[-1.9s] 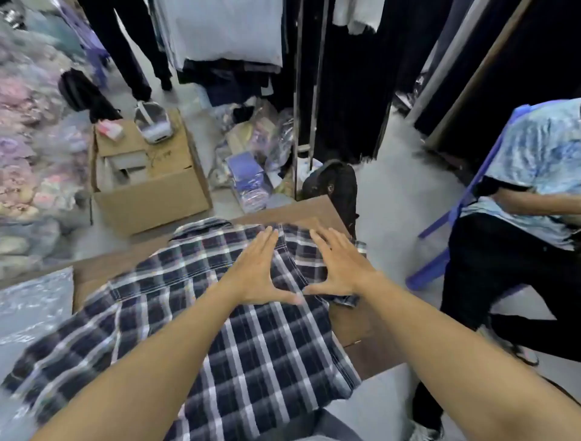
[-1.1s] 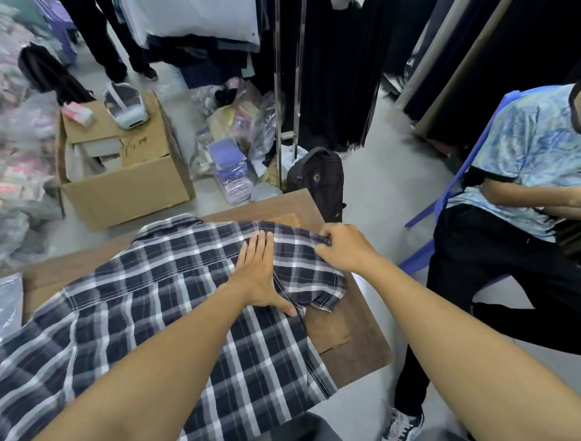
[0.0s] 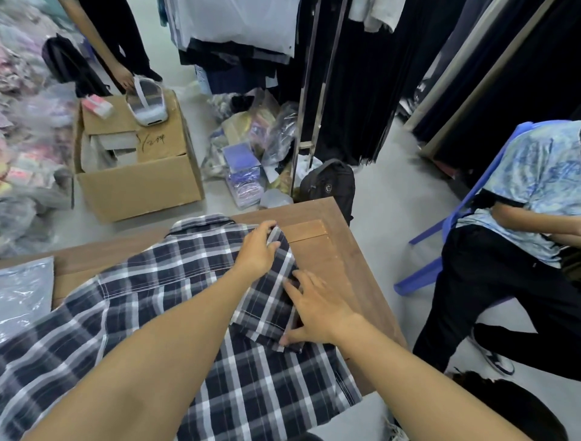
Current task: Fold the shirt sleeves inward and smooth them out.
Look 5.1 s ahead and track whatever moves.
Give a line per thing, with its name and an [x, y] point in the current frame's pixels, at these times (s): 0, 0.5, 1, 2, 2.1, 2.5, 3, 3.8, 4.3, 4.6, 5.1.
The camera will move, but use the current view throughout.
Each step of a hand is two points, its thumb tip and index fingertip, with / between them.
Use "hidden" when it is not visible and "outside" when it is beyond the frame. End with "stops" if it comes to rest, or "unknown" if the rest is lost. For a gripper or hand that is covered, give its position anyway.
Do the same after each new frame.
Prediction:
dark plaid shirt: [218, 341] [219, 342] [213, 370] [168, 369] [168, 366] [201, 363] [205, 360] [215, 356] stops
left hand: [277, 241]/[273, 221] [285, 272]/[280, 242] [216, 260]/[213, 240] [41, 331]/[31, 334] [108, 322]/[108, 319] [128, 316]/[130, 313] [141, 352]/[120, 282] [105, 395]/[112, 374] [110, 389]/[103, 392] [160, 393]/[125, 313] [145, 295]/[125, 265]
right hand: [280, 340]/[285, 277] [283, 343]/[289, 278] [243, 304]/[270, 276] [107, 258]/[111, 275] [111, 241]/[116, 264] [130, 282]/[143, 275] [161, 345]/[163, 308] [173, 319]/[169, 298] [183, 320]/[173, 306] [182, 321]/[169, 301] [251, 243]/[251, 242]

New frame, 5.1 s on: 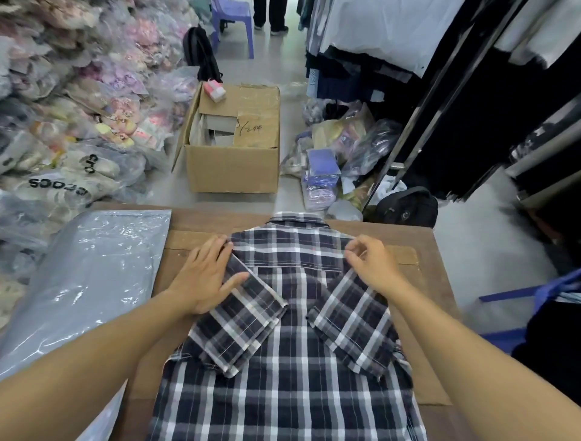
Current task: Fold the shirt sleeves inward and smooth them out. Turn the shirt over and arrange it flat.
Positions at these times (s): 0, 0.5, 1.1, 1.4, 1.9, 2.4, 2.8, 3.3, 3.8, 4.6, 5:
dark plaid shirt: [290, 350] [293, 335] [304, 233] [308, 233] [303, 292] [305, 299] [304, 308] [302, 308] [300, 305] [308, 310] [309, 308]
left hand: [244, 270]/[230, 238] [223, 253]/[216, 247] [241, 79]/[230, 78] [231, 125]/[222, 118] [233, 270]/[216, 274] [224, 279]/[225, 280] [226, 263]/[214, 279] [224, 228]/[200, 222] [282, 253]/[267, 217] [304, 328]/[315, 247] [303, 328]/[303, 244]
right hand: [346, 252]/[346, 251] [376, 258]/[373, 257] [420, 119]/[417, 114] [424, 150]/[418, 143] [397, 285]/[393, 285] [394, 299]/[387, 294] [383, 277]/[391, 285] [372, 239]/[389, 229] [329, 248]/[342, 220] [385, 283]/[393, 279] [363, 262]/[360, 236]

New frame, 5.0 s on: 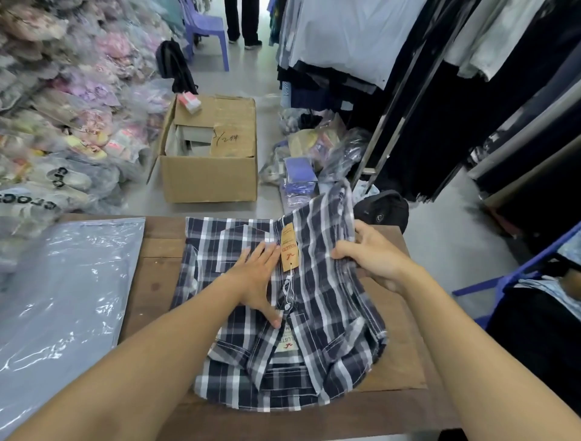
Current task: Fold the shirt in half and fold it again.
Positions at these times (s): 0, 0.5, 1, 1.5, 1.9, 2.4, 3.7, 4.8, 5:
dark plaid shirt: [286, 305] [234, 308] [236, 310] [236, 316] [229, 309] [234, 318] [266, 313] [339, 287] [339, 287]
translucent plastic zip bag: [64, 305] [64, 305] [64, 305] [64, 305] [64, 305] [64, 305] [64, 305] [42, 349] [30, 352]
left hand: [281, 326]/[279, 245] [171, 235]/[186, 252] [191, 264]/[180, 247] [227, 273]/[211, 241] [268, 379]/[292, 309] [257, 280]/[258, 258] [210, 242]/[201, 242] [130, 285]/[102, 285] [113, 289]/[106, 300]
right hand: [333, 257]/[330, 233] [187, 265]/[203, 236] [226, 242]/[225, 232] [239, 251]/[244, 227] [243, 248]/[245, 223] [244, 254]/[243, 228] [289, 280]/[290, 274] [175, 280]/[170, 280] [137, 291]/[137, 293]

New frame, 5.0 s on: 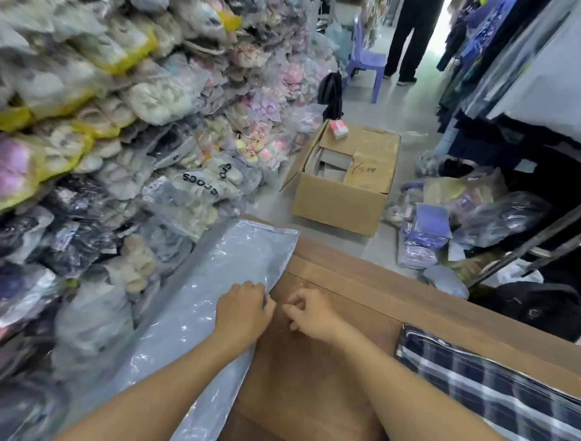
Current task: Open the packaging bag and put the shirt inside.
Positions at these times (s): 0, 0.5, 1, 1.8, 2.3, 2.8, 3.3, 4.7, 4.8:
dark plaid shirt: [495, 396] [495, 396] [495, 396] [495, 396] [495, 396] [495, 396] [512, 433] [427, 372] [424, 379]
translucent plastic zip bag: [195, 323] [213, 309] [244, 309] [264, 316] [281, 281] [265, 277] [270, 286] [247, 309] [251, 312]
left hand: [268, 298]/[259, 305] [289, 275]/[286, 284] [299, 375]/[295, 368] [359, 265]/[351, 278] [371, 273]/[367, 277] [314, 223]/[319, 218] [351, 291]/[352, 290] [352, 315]/[357, 313] [358, 317]/[363, 315]
right hand: [285, 308]/[286, 311] [291, 291]/[277, 288] [359, 249]/[351, 270] [353, 276]/[348, 283] [372, 270]/[360, 275] [372, 307]/[375, 322] [413, 373]/[398, 363] [380, 321]/[357, 315] [405, 309]/[390, 301]

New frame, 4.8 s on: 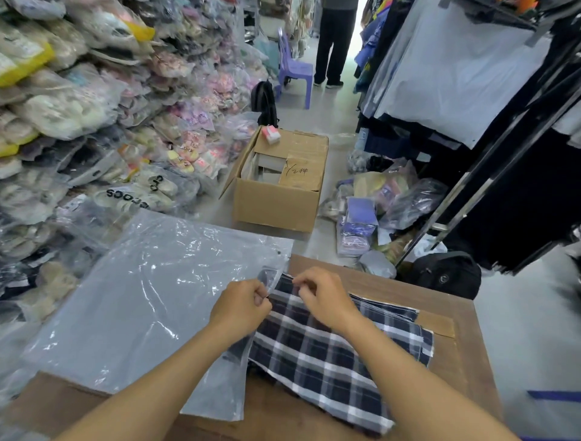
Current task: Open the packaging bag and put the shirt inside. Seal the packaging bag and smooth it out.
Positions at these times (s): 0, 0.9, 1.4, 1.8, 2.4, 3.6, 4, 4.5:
dark plaid shirt: [331, 346] [268, 333] [254, 316] [255, 315] [206, 292] [220, 313] [234, 315] [257, 301]
translucent plastic zip bag: [163, 314] [177, 282] [187, 290] [188, 291] [189, 308] [222, 332] [238, 327] [266, 312]
left hand: [264, 300]/[268, 297] [268, 304]/[269, 303] [280, 300]/[282, 305] [275, 305]/[280, 305] [277, 310]/[281, 310] [336, 294]/[335, 300] [356, 266]/[349, 268] [361, 230]/[357, 237]
right hand: [304, 286]/[293, 281] [301, 294]/[307, 289] [291, 289]/[299, 291] [312, 335]/[325, 317] [275, 299]/[288, 289] [354, 286]/[349, 291] [355, 273]/[351, 280] [351, 321]/[357, 328]

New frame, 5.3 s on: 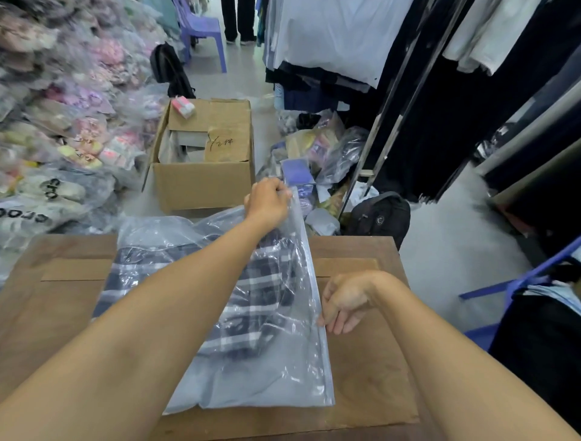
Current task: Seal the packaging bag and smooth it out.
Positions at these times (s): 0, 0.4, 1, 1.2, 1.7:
dark plaid shirt: [204, 296] [195, 294] [193, 298] [224, 300] [228, 299]
translucent plastic zip bag: [213, 314] [204, 312] [203, 316] [230, 318] [229, 318]
left hand: [287, 189]/[289, 197] [288, 191]/[288, 199] [291, 203]/[290, 206] [277, 225]/[267, 202] [202, 330]/[195, 255]
right hand: [321, 324]/[323, 323] [321, 379]/[320, 379] [295, 279]/[301, 280] [317, 287]/[325, 288] [255, 302]/[271, 258]

